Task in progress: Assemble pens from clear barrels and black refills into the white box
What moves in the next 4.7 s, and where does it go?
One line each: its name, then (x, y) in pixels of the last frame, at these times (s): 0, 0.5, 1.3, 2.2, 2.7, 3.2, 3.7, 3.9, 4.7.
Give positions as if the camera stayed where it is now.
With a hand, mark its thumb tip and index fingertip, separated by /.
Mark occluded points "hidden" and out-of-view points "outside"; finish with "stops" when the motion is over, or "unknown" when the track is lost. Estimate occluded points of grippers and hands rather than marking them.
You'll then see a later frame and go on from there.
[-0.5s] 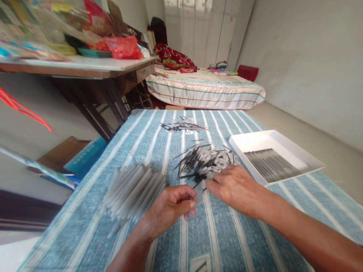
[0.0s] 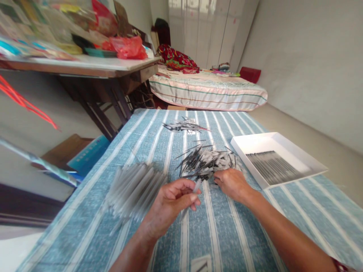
clear pen barrel: (193, 196) (197, 198) (199, 200) (202, 203) (204, 206) stops
small black pen tip: (215, 180) (214, 177) (208, 184) (211, 193) (212, 195) (213, 197) hidden hidden hidden
left hand: (198, 196)/(199, 192) (204, 202)/(204, 200) (205, 204)/(205, 202) (206, 208)/(207, 208) (206, 212)/(206, 213) (206, 211)/(206, 212) (207, 213)/(205, 213) (207, 213)/(206, 214) (203, 209)/(206, 215)
right hand: (217, 180)/(218, 183) (214, 175)/(213, 177) (212, 183)/(209, 181) (212, 196)/(213, 195) (210, 196)/(222, 210) (213, 194)/(220, 208) (213, 196)/(221, 209) (213, 199)/(216, 205) (211, 199)/(219, 208)

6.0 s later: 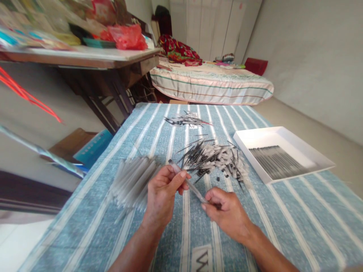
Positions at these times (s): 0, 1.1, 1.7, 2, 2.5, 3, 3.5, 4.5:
clear pen barrel: (192, 187) (193, 182) (274, 154) (270, 157) hidden hidden hidden hidden
small black pen tip: (171, 162) (175, 163) (261, 140) hidden hidden hidden hidden hidden
left hand: (187, 173)/(184, 177) (194, 174)/(194, 178) (184, 173)/(180, 170) (183, 173)/(179, 171) (171, 172)/(169, 173) (168, 183)/(166, 189) (169, 186)/(167, 191) (173, 190)/(171, 194)
right hand: (204, 207)/(208, 208) (202, 198)/(204, 202) (282, 160)/(280, 163) (280, 163)/(277, 165) (279, 165)/(278, 170) (276, 165)/(279, 170) (275, 162)/(275, 164) (237, 164)/(236, 166)

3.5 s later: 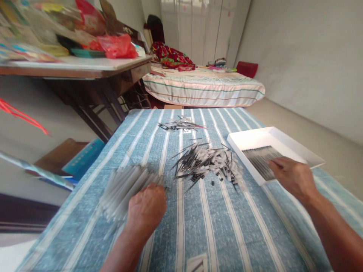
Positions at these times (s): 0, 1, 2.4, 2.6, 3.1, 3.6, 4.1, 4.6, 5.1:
clear pen barrel: hidden (169, 194) (186, 241) stops
clear pen barrel: hidden hidden (188, 199) (192, 199) (194, 194) (195, 187) (192, 188) (187, 192) (186, 188)
black pen refill: hidden (232, 164) (215, 179) (203, 181) (204, 181) (206, 177) (201, 180) hidden hidden
left hand: (162, 195)/(160, 201) (166, 199)/(165, 203) (193, 202)/(191, 209) (195, 203)/(191, 211) (196, 203)/(193, 209) (194, 199)/(192, 205) (193, 199)/(191, 206) (191, 197)/(191, 195) (189, 195)/(190, 192)
right hand: (268, 163)/(268, 166) (231, 168)/(230, 169) (211, 185)/(215, 190) (201, 185)/(203, 191) (197, 192)/(199, 198) (196, 191)/(197, 198) (193, 195)/(192, 200) (226, 178)/(224, 176) (213, 184)/(214, 186)

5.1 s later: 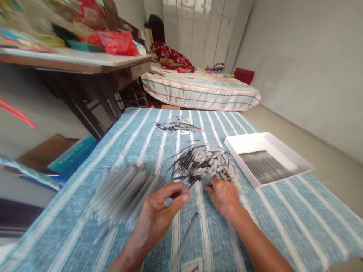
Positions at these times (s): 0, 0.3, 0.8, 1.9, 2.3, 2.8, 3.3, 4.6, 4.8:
clear pen barrel: (184, 190) (186, 191) (192, 199) (195, 209) (195, 211) (197, 211) (197, 210) stops
small black pen tip: (209, 186) (206, 189) (199, 195) (202, 206) (202, 208) (202, 207) (202, 206) hidden hidden
left hand: (187, 197)/(188, 195) (189, 199)/(191, 196) (195, 206)/(204, 200) (195, 212)/(195, 228) (193, 215)/(195, 232) (195, 216)/(198, 228) (195, 215)/(195, 227) (196, 213)/(196, 222) (195, 211)/(196, 222)
right hand: (210, 187)/(211, 188) (207, 189)/(205, 194) (202, 196)/(199, 194) (204, 208)/(203, 212) (203, 212)/(202, 214) (203, 208)/(208, 221) (202, 209)/(207, 217) (203, 209)/(206, 213) (204, 205)/(208, 211)

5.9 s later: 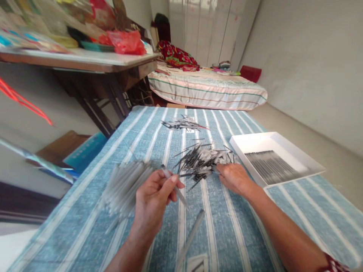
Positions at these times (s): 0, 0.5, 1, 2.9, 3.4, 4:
clear pen barrel: (176, 188) (180, 189) (181, 189) (267, 163) hidden hidden
left hand: (178, 176)/(175, 179) (176, 176)/(173, 177) (177, 177)/(175, 179) (167, 188)/(166, 196) (167, 192)/(164, 197) (167, 194)/(166, 199)
right hand: (222, 175)/(221, 175) (206, 212)/(208, 217) (200, 209)/(198, 207) (273, 167)/(272, 171) (271, 168)/(274, 173) (244, 171)/(244, 178)

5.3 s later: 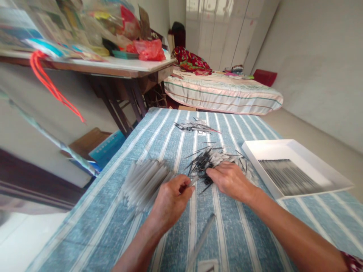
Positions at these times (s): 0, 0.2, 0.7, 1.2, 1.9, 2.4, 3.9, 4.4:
clear pen barrel: (192, 182) (193, 182) (193, 183) (195, 182) (200, 181) (205, 186) (216, 203) (217, 204)
small black pen tip: hidden hidden hidden hidden hidden (233, 186) (223, 199) (225, 201)
left hand: (192, 187)/(191, 192) (194, 187)/(192, 193) (194, 188)/(193, 194) (199, 186)/(197, 187) (202, 188)/(202, 171) (207, 193)/(210, 180) (214, 210)/(223, 212) (215, 210)/(221, 214)
right hand: (212, 174)/(211, 177) (216, 171)/(213, 171) (216, 171)/(215, 171) (211, 183)/(201, 175) (230, 180)/(226, 178) (238, 188)/(237, 191) (224, 201)/(225, 203) (226, 206)/(223, 202)

